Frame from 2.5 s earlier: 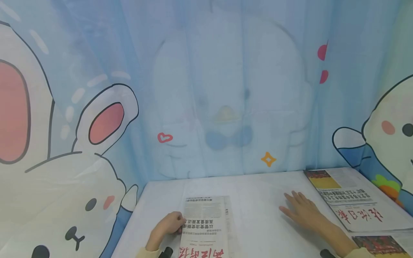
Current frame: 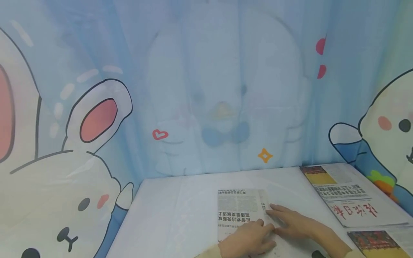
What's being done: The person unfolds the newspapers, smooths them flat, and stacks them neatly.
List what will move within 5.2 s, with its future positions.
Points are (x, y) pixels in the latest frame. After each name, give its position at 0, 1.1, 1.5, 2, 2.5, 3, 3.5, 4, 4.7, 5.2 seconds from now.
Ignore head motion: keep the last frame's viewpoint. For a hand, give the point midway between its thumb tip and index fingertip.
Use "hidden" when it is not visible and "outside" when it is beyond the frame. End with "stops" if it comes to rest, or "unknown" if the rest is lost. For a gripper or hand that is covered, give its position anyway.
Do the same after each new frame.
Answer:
newspaper with colorful flower photo pages: (244, 222) (243, 221) (246, 223) (239, 224) (229, 225) (224, 225) stops
left hand: (285, 234) (282, 232) (267, 212) (226, 201) (205, 205) (194, 208) (188, 214) (188, 224) (191, 227) (193, 224)

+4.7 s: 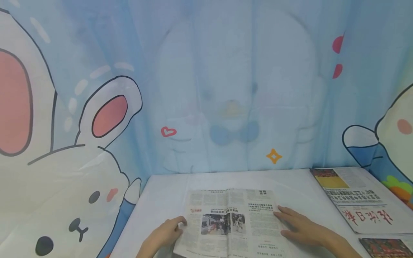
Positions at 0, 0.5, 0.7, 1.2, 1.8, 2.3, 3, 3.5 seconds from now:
left hand: (197, 225) (199, 222) (200, 223) (200, 217) (205, 225) (203, 217) (204, 207) (204, 199)

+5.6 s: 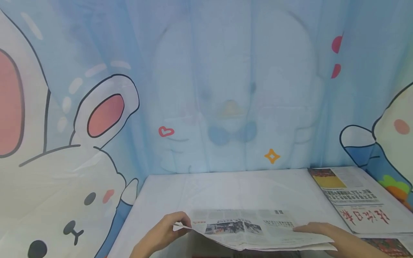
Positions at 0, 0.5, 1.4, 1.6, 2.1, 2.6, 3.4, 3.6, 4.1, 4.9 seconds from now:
newspaper with colorful flower photo pages: (242, 234) (245, 240) (248, 224) (249, 219) (246, 214) (246, 216) (243, 225) (243, 224) stops
left hand: (202, 227) (202, 228) (203, 206) (204, 197) (208, 188) (209, 204) (206, 222) (205, 221) (204, 215) (203, 212)

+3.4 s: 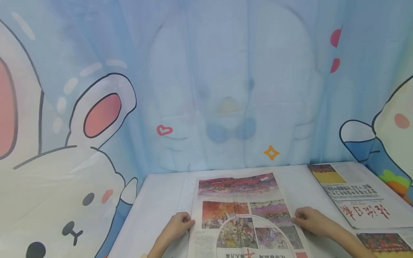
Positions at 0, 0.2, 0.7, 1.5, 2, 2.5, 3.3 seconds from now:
left hand: (206, 220) (205, 219) (204, 213) (203, 210) (207, 213) (246, 223) (290, 219)
right hand: (302, 218) (301, 217) (297, 211) (295, 209) (296, 211) (295, 215) (292, 212)

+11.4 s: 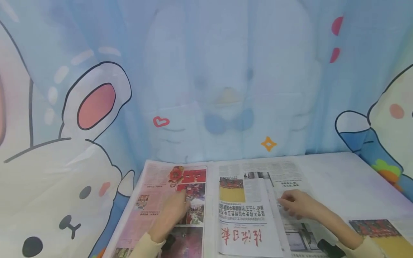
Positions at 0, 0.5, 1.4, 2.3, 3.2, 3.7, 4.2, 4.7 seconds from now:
newspaper with red masthead and yellow photo: (248, 216) (248, 209) (247, 210) (240, 214) (232, 220) (233, 219) (233, 218) (236, 216)
left hand: (200, 198) (273, 213) (281, 227) (223, 193) (187, 223) (198, 212) (201, 202) (200, 193)
right hand: (288, 201) (292, 208) (287, 212) (290, 208) (295, 212) (297, 212) (300, 207) (289, 201)

